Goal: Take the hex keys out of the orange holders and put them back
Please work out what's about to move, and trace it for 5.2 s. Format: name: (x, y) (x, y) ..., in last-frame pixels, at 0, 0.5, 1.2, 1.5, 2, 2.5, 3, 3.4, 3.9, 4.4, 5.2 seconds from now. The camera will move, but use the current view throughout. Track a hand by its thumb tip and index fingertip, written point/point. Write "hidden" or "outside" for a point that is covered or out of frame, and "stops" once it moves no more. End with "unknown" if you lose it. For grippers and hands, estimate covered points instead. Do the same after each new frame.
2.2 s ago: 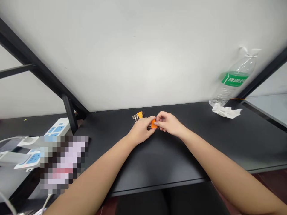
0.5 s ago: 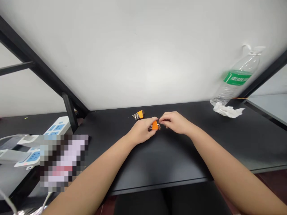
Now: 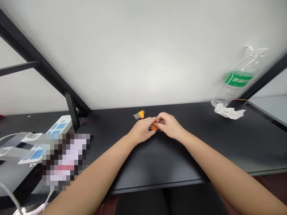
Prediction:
orange hex key holder: (154, 127) (154, 122) (153, 122) (157, 126) (154, 123) (152, 121) (153, 121) (154, 124) (155, 122) stops
thin silver hex key: hidden hidden hidden hidden hidden (164, 123) (159, 119) (160, 121) (157, 118) hidden hidden
small silver hex key: hidden hidden hidden hidden hidden (165, 120) hidden hidden hidden (166, 121) (159, 119)
left hand: (155, 128)/(158, 125) (154, 127)/(157, 116) (154, 126)/(154, 116) (156, 130)/(159, 122) (155, 128)/(156, 118) (152, 125)/(154, 115) (153, 125)/(155, 116) stops
right hand: (156, 123)/(159, 123) (168, 126)/(168, 128) (165, 123)/(164, 124) (161, 122)/(162, 126) (162, 120)/(166, 122) (171, 125)/(171, 127) (166, 123)/(163, 124) (165, 120)/(164, 122) (160, 119)/(156, 118) (171, 123)/(170, 123) (165, 122)/(164, 123)

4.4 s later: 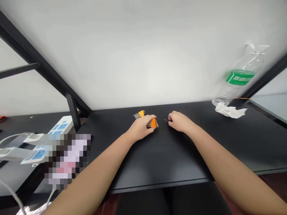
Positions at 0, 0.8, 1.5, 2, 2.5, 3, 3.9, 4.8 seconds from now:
orange hex key holder: (153, 123) (154, 122) (155, 124) (157, 126) (158, 127) (154, 125) (155, 123) (170, 113)
orange hex key holder: (141, 113) (141, 113) (141, 113) (141, 113) (141, 113) (141, 113) (142, 116) (149, 120)
small silver hex key: (166, 121) (159, 118) (161, 120) (160, 121) (160, 123) hidden hidden hidden
left hand: (154, 127)/(157, 117) (155, 126)/(156, 116) (156, 128)/(158, 119) (158, 130)/(160, 120) (157, 130)/(161, 125) (156, 129)/(156, 122) (143, 118)/(144, 112) (150, 120)/(153, 118)
right hand: (171, 122)/(171, 122) (165, 122)/(164, 123) (166, 122)/(165, 123) (163, 121)/(164, 122) (162, 125)/(163, 123) (161, 128)/(161, 124) (159, 125)/(155, 123) (155, 123)/(156, 125)

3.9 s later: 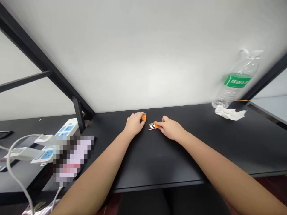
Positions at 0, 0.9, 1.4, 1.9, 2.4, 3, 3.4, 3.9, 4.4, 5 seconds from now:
orange hex key holder: (156, 125) (170, 115) stops
orange hex key holder: (143, 118) (151, 121) (150, 122) (149, 122) (151, 122) (149, 121) (149, 122) (153, 123) (151, 124) (149, 121)
large silver hex key: hidden (152, 123) (156, 123) (155, 131) stops
long silver hex key: hidden hidden hidden (152, 122) (153, 121) (158, 119) (158, 129) (156, 131) stops
silver hex key: hidden hidden hidden hidden hidden hidden hidden (154, 121) (154, 122) (156, 128)
left hand: (145, 120)/(146, 114) (151, 121)/(154, 120) (150, 121)/(153, 120) (150, 120)/(153, 117) (153, 119)/(155, 117) (151, 119)/(153, 116) (150, 119)/(152, 116) (155, 121)/(156, 117) (153, 121)/(154, 118) (150, 118)/(151, 116)
right hand: (160, 126)/(157, 125) (156, 125)/(157, 127) (162, 124)/(159, 122) (157, 124)/(156, 124) (158, 125)/(158, 122) (164, 119)/(160, 119) (165, 128)/(162, 127) (157, 125)/(158, 124) (159, 125)/(157, 122) (162, 129)/(162, 128)

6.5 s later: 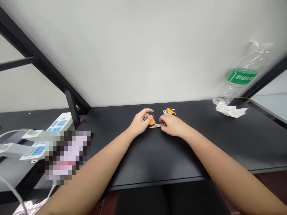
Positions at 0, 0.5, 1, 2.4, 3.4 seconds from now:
thin silver hex key: hidden (156, 117) (161, 121) hidden (160, 123)
small silver hex key: hidden hidden hidden (157, 118) (160, 113)
right hand: (163, 126)/(162, 124) (159, 122)/(158, 118) (168, 123)/(166, 122) (159, 121)/(157, 118) (162, 115)/(162, 116)

